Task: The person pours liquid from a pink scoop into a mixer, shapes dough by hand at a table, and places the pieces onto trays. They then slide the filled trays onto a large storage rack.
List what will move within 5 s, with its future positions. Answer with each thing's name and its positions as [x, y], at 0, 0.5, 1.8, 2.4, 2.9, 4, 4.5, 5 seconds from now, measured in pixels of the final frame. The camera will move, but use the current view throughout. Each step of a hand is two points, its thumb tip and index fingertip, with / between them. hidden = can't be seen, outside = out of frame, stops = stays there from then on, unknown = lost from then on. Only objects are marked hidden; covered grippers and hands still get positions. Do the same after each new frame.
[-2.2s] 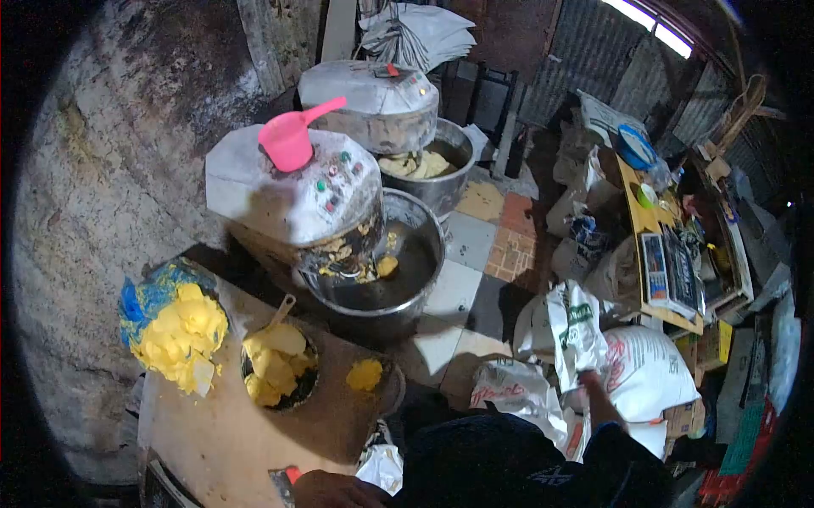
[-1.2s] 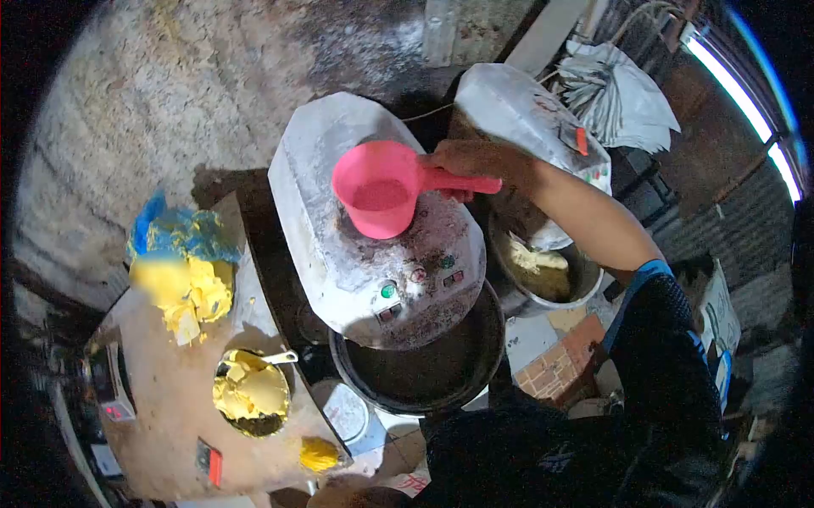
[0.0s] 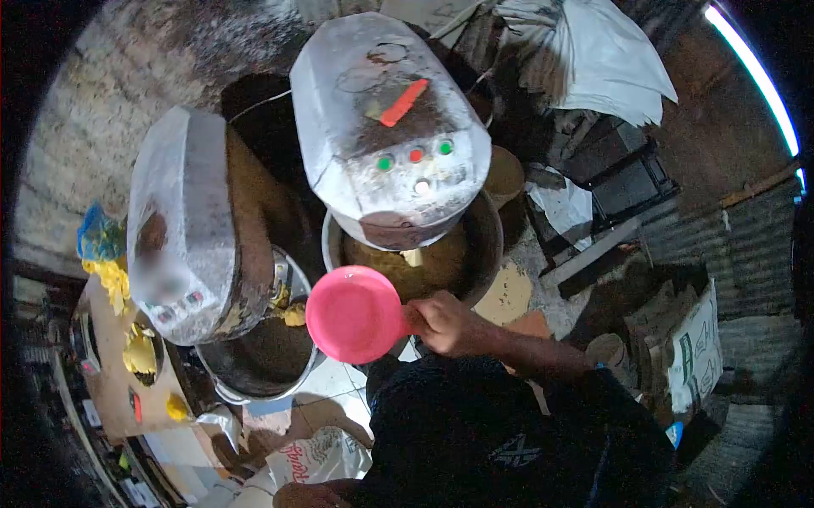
pink plastic scoop: [359, 315] [394, 317] [389, 306] [394, 301] [394, 302] [395, 306] [394, 305] [358, 297]
left hand: outside outside [335, 389]/[340, 390] [366, 421]/[369, 422] [369, 422]/[371, 428] [368, 409]/[371, 408] [371, 431]/[372, 429] [358, 433]/[360, 432]
right hand: [407, 317]/[413, 320] [436, 317]/[434, 323] [427, 304]/[427, 309] [429, 299]/[426, 304] [429, 297]/[427, 307] [432, 307]/[434, 305] [431, 304]/[433, 303] [393, 286]/[392, 281]

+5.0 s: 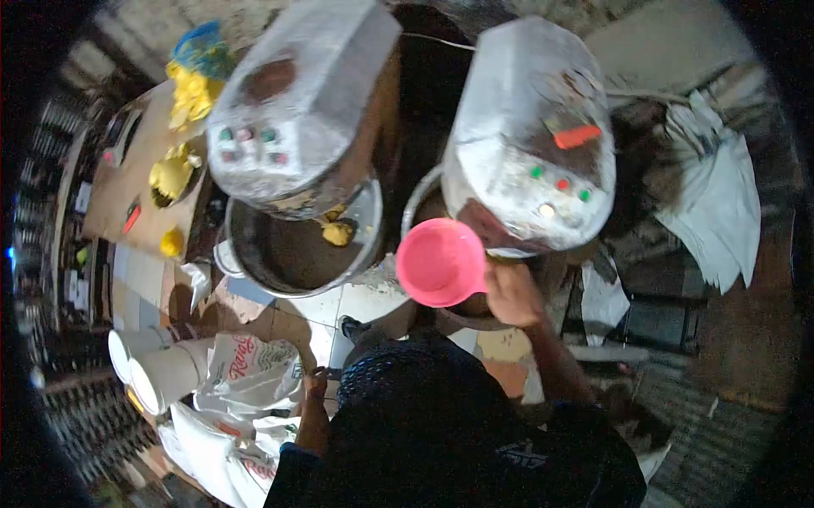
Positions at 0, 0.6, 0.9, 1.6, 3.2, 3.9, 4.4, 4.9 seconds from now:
pink plastic scoop: [443, 263] [285, 75] [260, 57] [211, 74] hidden hidden hidden hidden
left hand: [323, 370]/[325, 370] [288, 402]/[288, 398] [253, 403]/[257, 399] [200, 325]/[204, 325] [94, 337]/[99, 336] [48, 311]/[48, 313] [53, 292]/[55, 303] [44, 329]/[45, 330]
right hand: [485, 275]/[484, 270] [297, 68]/[316, 90] [260, 47]/[267, 60] [186, 10]/outside [64, 233]/[63, 232] [56, 251]/[56, 249] [55, 274]/[54, 273] [53, 274]/[53, 273]

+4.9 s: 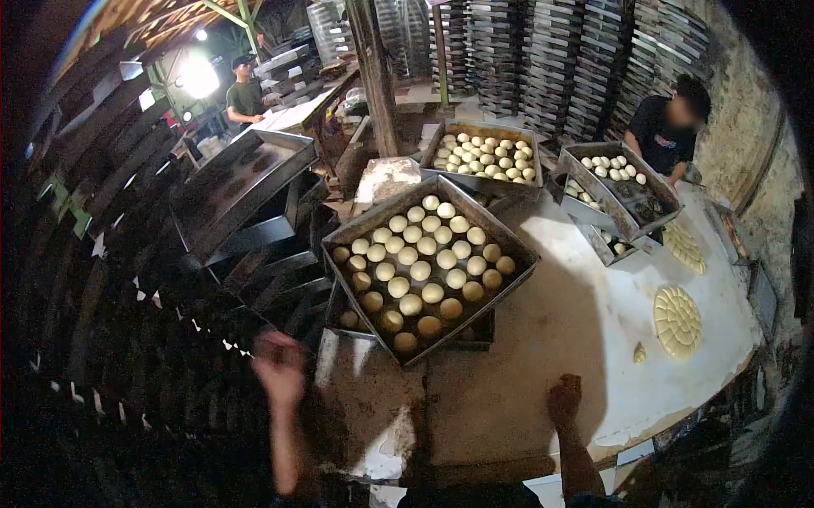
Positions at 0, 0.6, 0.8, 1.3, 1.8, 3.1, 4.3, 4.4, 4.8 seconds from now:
metal tray with dark round marks: [242, 190] [235, 207] [249, 279] [364, 483] [444, 461] [449, 439] stops
small dough ball: hidden hidden hidden hidden hidden hidden [554, 428] [578, 395] [574, 413]
small dough ball: hidden hidden hidden hidden hidden hidden [650, 411] [642, 389] [635, 392]
left hand: [293, 348]/[288, 343] [176, 264]/[187, 259] [208, 428]/[208, 404] outside outside [668, 332]/[658, 340] [575, 428]/[566, 421] [596, 392]/[586, 385] [584, 400]/[580, 391]
right hand: [556, 385]/[561, 380] [559, 381]/[563, 373] [560, 379]/[563, 370] [565, 388]/[571, 387] [626, 414]/[627, 408] [679, 345]/[667, 342] [639, 419]/[641, 407] [630, 402]/[633, 389] [628, 407]/[627, 399]

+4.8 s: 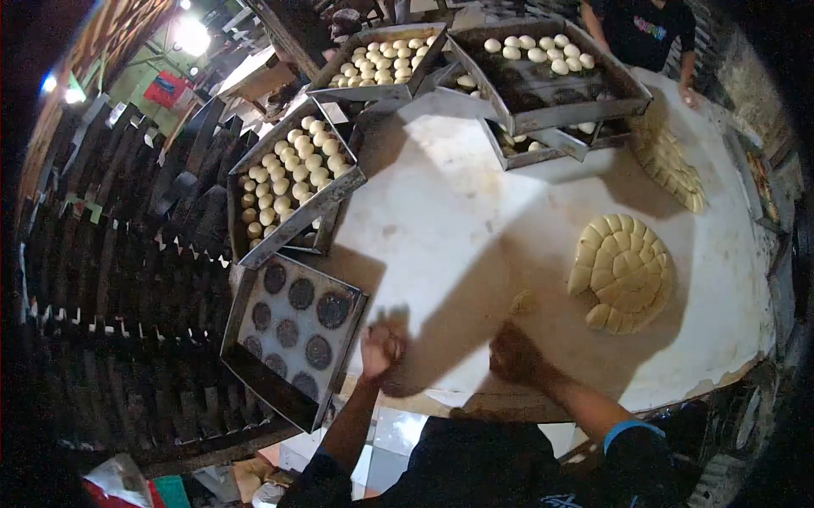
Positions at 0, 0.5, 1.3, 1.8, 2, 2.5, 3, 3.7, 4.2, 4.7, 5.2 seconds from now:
metal tray full of dough balls: [294, 178] [294, 178] [294, 178] [294, 178] [294, 178] [294, 178] [294, 178] [294, 178] [294, 178] [300, 170] [319, 123]
shallow metal tray of dough balls: [300, 226] [300, 226] [300, 226] [300, 226] [300, 226] [300, 226] [300, 226] [300, 226] [307, 237] [321, 223] [332, 167]
small dough ball: [385, 344] [385, 319] [338, 350] [365, 354] [375, 355] [399, 358] [380, 332] [293, 398] [301, 359] stops
small dough ball: [507, 352] [491, 326] [395, 347] [544, 379] [536, 371] [553, 364] [555, 323] [345, 366] [299, 326] stops
left hand: [406, 335]/[406, 322] [400, 316]/[396, 309] [337, 351]/[341, 337] [494, 342]/[497, 324] [520, 304]/[521, 287] [418, 350]/[419, 327] [396, 335]/[390, 315] [293, 399]/[276, 374] [198, 322]/[211, 295] [226, 220]/[244, 220] [253, 286]/[236, 261]
right hand: [488, 368]/[492, 357] [471, 329]/[474, 321] [344, 342]/[360, 338] [525, 369]/[536, 371] [530, 366]/[537, 365] [545, 368]/[549, 358] [535, 317]/[542, 310] [296, 378]/[299, 363] [289, 261]/[291, 251] [320, 234]/[324, 227] [330, 172]/[335, 162]

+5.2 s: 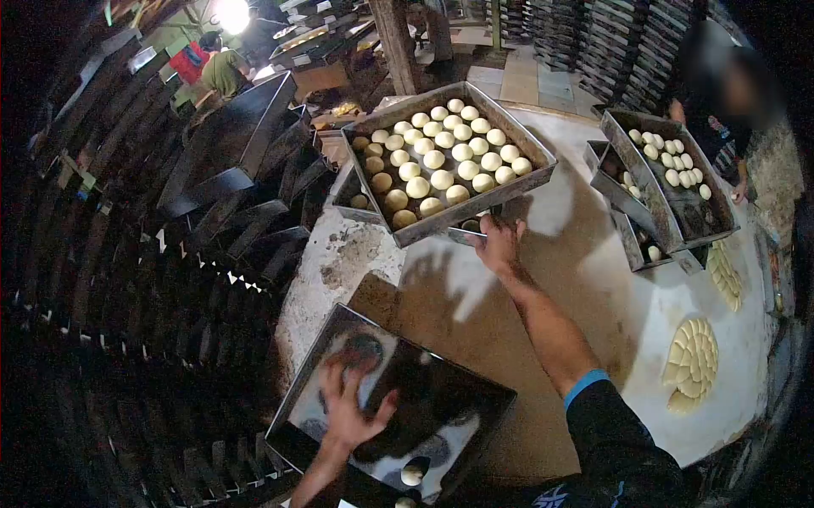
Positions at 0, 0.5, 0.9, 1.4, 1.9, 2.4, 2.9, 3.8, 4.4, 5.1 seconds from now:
metal tray with dark round marks: [388, 413] [384, 417] [370, 366] [377, 372] stops
small dough ball: hidden hidden hidden [662, 360] [627, 353] [567, 453] [551, 415] [530, 409] [440, 414] [429, 398]
small dough ball: hidden hidden hidden hidden hidden [578, 433] [638, 426] [639, 400] [613, 430] [545, 419]
left hand: [387, 397]/[361, 361] [343, 484]/[315, 476] [327, 434]/[296, 444] [676, 368]/[669, 348] [630, 340]/[635, 349] [584, 469]/[575, 450] [575, 426]/[575, 413] [547, 404]/[547, 395] [450, 425]/[433, 403] [427, 423]/[406, 385]
right hand: [474, 237]/[484, 226] [474, 452]/[488, 421] [557, 435]/[563, 416] [647, 442]/[652, 434] [648, 439]/[652, 435] [583, 449]/[598, 445] [638, 433]/[651, 424] [644, 395]/[648, 392] [611, 426]/[604, 428] [530, 425]/[533, 418]

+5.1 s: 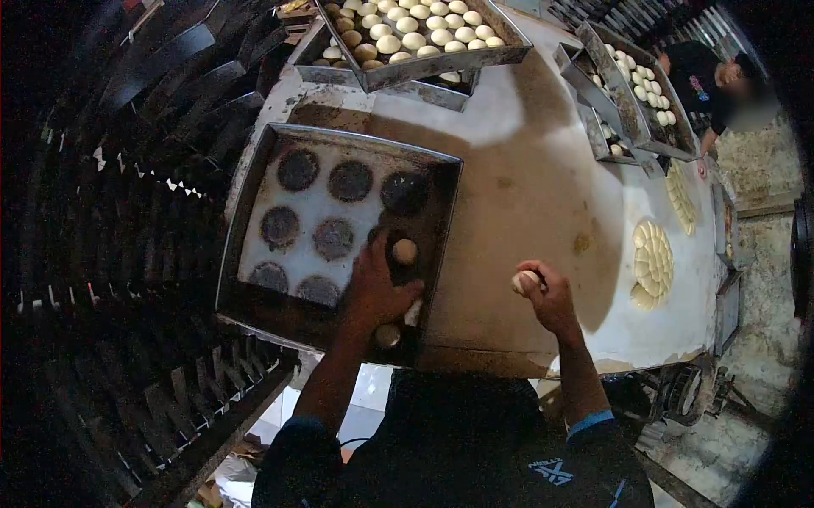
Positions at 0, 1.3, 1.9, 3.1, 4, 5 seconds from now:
small dough ball: [525, 282] hidden [421, 223] stops
small dough ball: hidden [634, 227] [604, 296] [536, 331] [537, 299] [495, 178]
small dough ball: hidden hidden hidden [584, 341] [601, 314] [579, 284]
left hand: [408, 281]/[382, 236] [643, 225]/[636, 212] [608, 300]/[596, 291] [547, 331]/[546, 321] [543, 297]/[543, 283] [545, 214]/[537, 176]
right hand: [522, 276]/[523, 271] [616, 326]/[621, 326] [620, 326]/[619, 327] [577, 341]/[579, 330] [598, 302]/[598, 298] [569, 273]/[573, 269]

